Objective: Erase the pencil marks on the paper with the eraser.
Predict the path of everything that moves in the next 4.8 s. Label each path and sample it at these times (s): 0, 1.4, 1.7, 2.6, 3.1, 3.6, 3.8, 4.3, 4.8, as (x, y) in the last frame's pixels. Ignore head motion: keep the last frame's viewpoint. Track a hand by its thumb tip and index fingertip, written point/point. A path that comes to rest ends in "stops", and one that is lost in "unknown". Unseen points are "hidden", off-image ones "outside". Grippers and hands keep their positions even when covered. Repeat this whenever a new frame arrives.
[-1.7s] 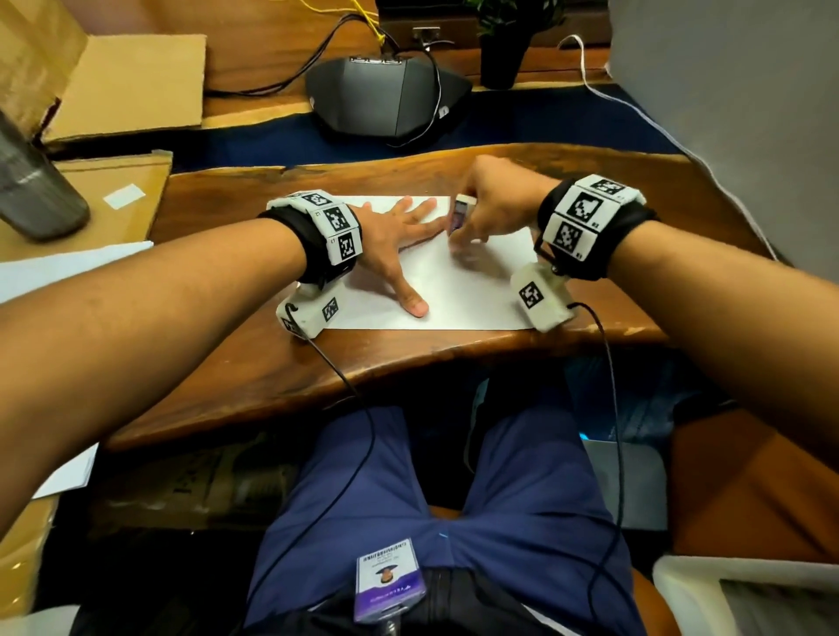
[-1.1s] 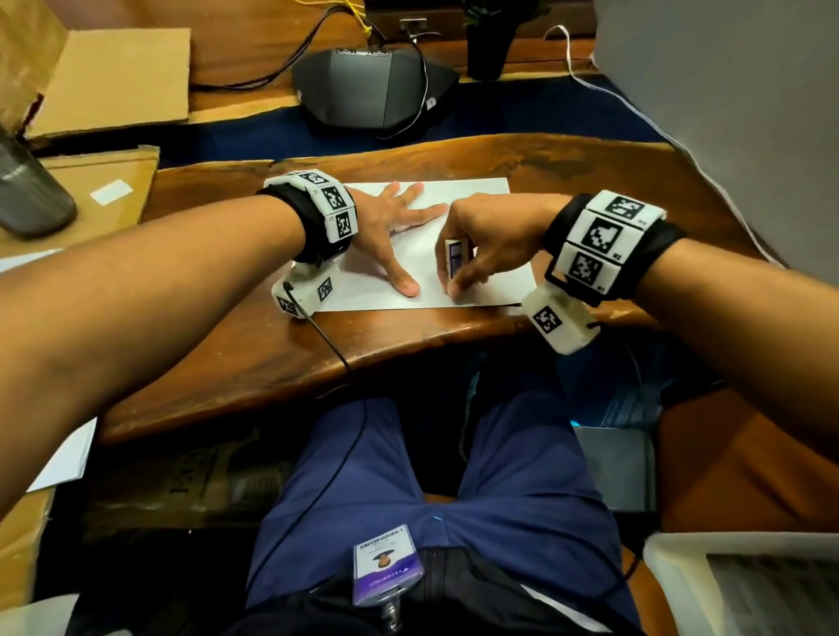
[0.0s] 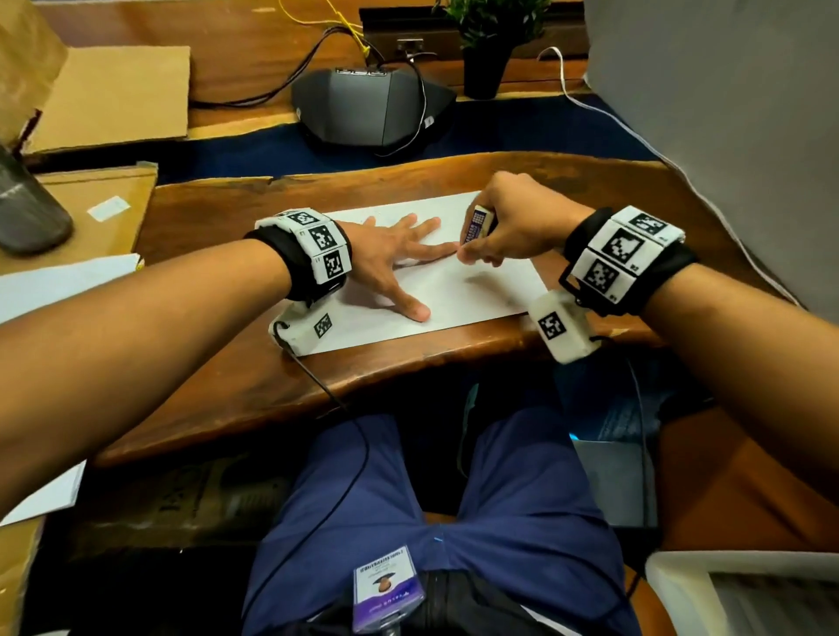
white eraser in blue printed sleeve: (477, 227) (472, 269) (471, 271) (460, 266) (469, 243) (486, 226) (459, 252) (489, 208) (491, 215)
white paper sheet with pencil marks: (417, 271) (429, 258) stops
left hand: (423, 317)/(453, 244) (440, 323)/(471, 235) (441, 323)/(471, 234) (440, 322)/(470, 239) (440, 322)/(468, 238) (440, 325)/(470, 236) (438, 324)/(468, 241) (438, 322)/(468, 236) (428, 228)/(447, 187)
right hand: (459, 254)/(468, 240) (457, 291)/(470, 273) (454, 291)/(470, 271) (447, 292)/(459, 279) (457, 272)/(468, 256) (459, 263)/(474, 240) (447, 279)/(460, 258) (468, 245)/(478, 233) (467, 248)/(480, 238)

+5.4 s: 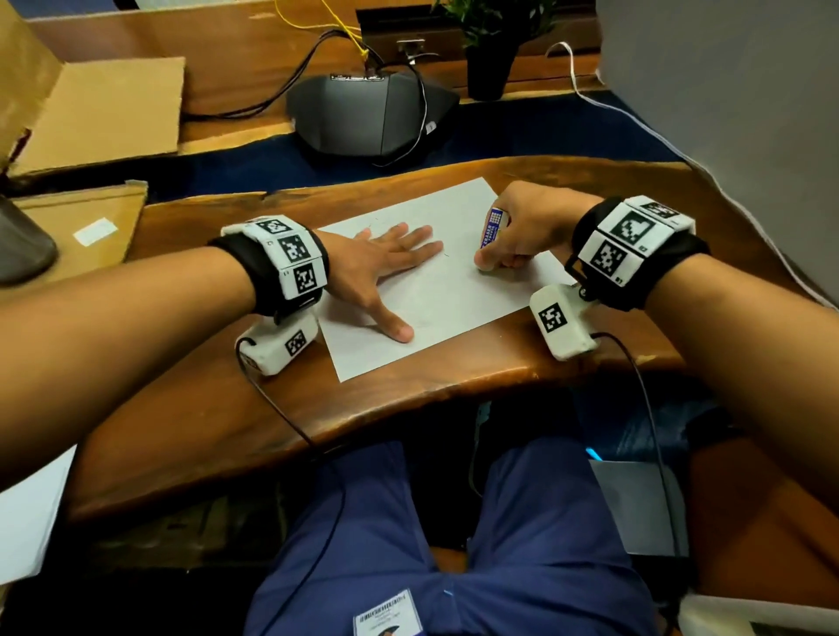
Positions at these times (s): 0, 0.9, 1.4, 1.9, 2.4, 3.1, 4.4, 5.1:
white eraser in blue printed sleeve: (493, 229) (447, 267) (469, 231) (445, 258) (447, 241) (492, 204) (444, 220) (420, 261)
left hand: (406, 338)/(442, 242) (407, 345)/(439, 242) (406, 345)/(442, 240) (407, 344)/(441, 243) (406, 344)/(438, 242) (406, 345)/(440, 238) (408, 344)/(427, 228) (409, 340)/(425, 231)
right hand: (472, 264)/(487, 254) (433, 302)/(445, 276) (447, 270)/(463, 253) (430, 297)/(443, 279) (429, 280)/(446, 257) (466, 240)/(487, 224) (431, 247)/(443, 235) (411, 293)/(420, 277)

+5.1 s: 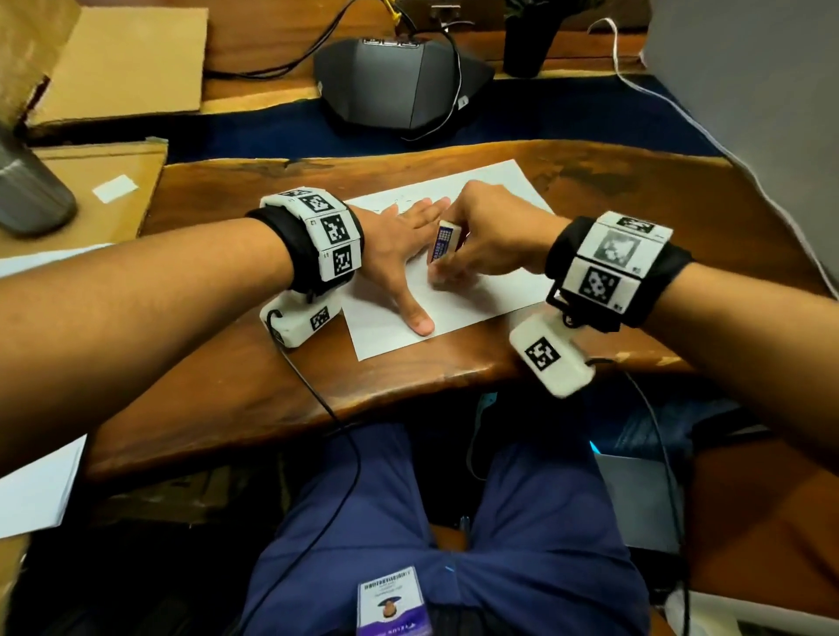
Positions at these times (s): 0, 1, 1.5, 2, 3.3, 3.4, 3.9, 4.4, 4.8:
white eraser in blue printed sleeve: (444, 243) (473, 276) (460, 251) (464, 262) (511, 222) (512, 221) (447, 233) (456, 220) (487, 201)
left hand: (428, 323)/(450, 211) (430, 327)/(451, 205) (428, 325)/(455, 213) (426, 327)/(452, 206) (460, 339)/(489, 281) (437, 296)/(455, 235) (417, 313)/(439, 218) (416, 315)/(441, 217) (429, 316)/(442, 218)
right hand: (433, 275)/(443, 258) (466, 310)/(463, 298) (455, 284)/(446, 272) (453, 297)/(450, 285) (495, 253)/(495, 240) (496, 252)/(497, 238) (442, 259)/(455, 245) (447, 249)/(456, 235) (466, 235)/(482, 217)

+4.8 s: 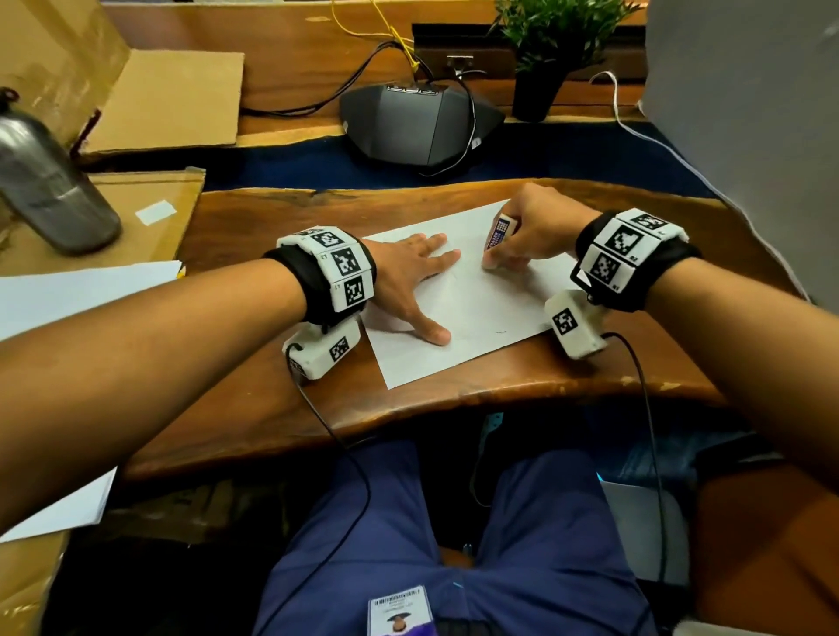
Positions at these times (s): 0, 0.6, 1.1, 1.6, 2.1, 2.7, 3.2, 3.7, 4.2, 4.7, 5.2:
white eraser in blue printed sleeve: (499, 233) (470, 247) (459, 258) (472, 250) (488, 220) (480, 221) (480, 220) (457, 242) (452, 237) (476, 208) (453, 232)
left hand: (445, 338)/(458, 248) (434, 318)/(456, 238) (432, 321)/(453, 237) (431, 323)/(456, 236) (433, 326)/(457, 236) (434, 325)/(458, 237) (434, 327)/(456, 235) (434, 325)/(455, 233) (433, 329)/(448, 232) stops
right hand: (480, 264)/(494, 248) (459, 276)/(468, 260) (452, 286)/(462, 270) (458, 279)/(467, 265) (467, 253)/(483, 234) (448, 258)/(473, 231) (456, 258)/(475, 241) (446, 274)/(459, 256) (439, 264)/(459, 244) (450, 238)/(474, 222) (435, 263)/(457, 244)

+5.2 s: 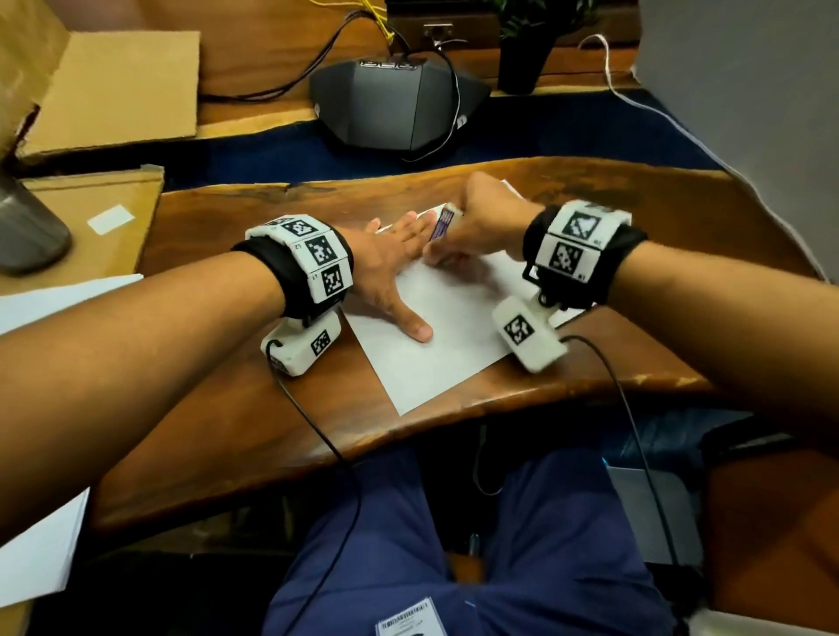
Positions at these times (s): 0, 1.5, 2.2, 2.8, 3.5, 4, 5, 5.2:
white eraser in blue printed sleeve: (443, 224) (419, 225) (427, 212) (426, 225) (443, 215) (421, 250) (450, 212) (434, 253)
left hand: (428, 333)/(438, 221) (406, 317)/(418, 223) (407, 318)/(416, 219) (406, 319)/(423, 228) stops
right hand: (426, 260)/(448, 237) (407, 262)/(420, 246) (410, 247)/(428, 222) (416, 262)/(431, 237) (422, 255)/(442, 231) (419, 279)/(432, 261) (431, 252)/(448, 229) (422, 285)/(435, 269)

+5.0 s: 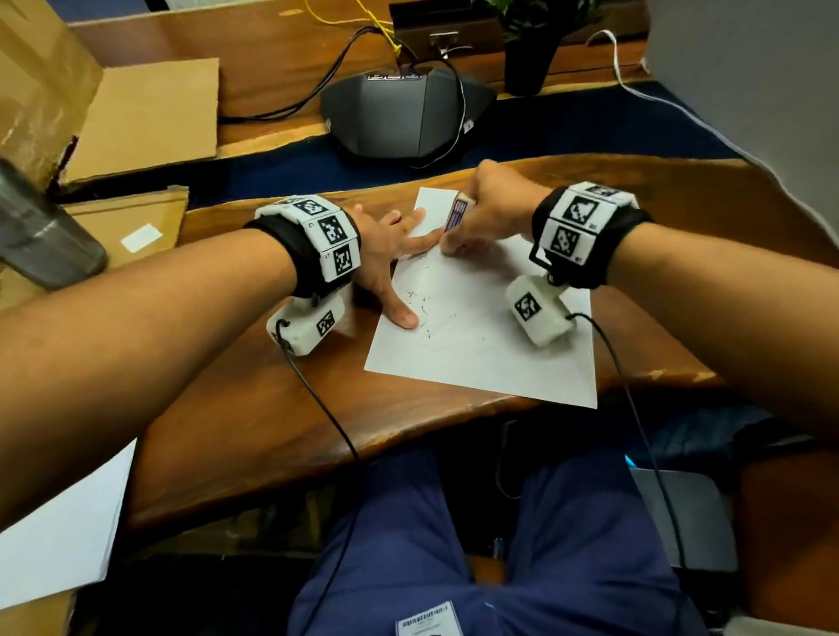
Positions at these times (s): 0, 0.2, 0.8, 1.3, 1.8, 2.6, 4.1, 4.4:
white eraser in blue printed sleeve: (458, 214) (443, 254) (523, 228) (526, 218) (527, 222) (507, 210) (493, 248) (487, 260)
white paper sheet with pencil marks: (488, 286) (488, 286) (488, 286) (490, 272) (492, 272) (503, 255) (475, 260) (476, 262)
left hand: (417, 322)/(439, 229) (416, 322)/(439, 232) (416, 321)/(443, 226) (485, 329)/(512, 289) (435, 322)/(439, 232) (483, 322)/(480, 230) (463, 322)/(472, 246) (468, 329)/(483, 239)
right hand: (440, 254)/(456, 231) (433, 287)/(445, 270) (502, 260)/(520, 239) (513, 254)/(524, 234) (510, 256)/(518, 231) (481, 247)/(499, 228) (482, 255)/(494, 248) (485, 270)/(482, 270)

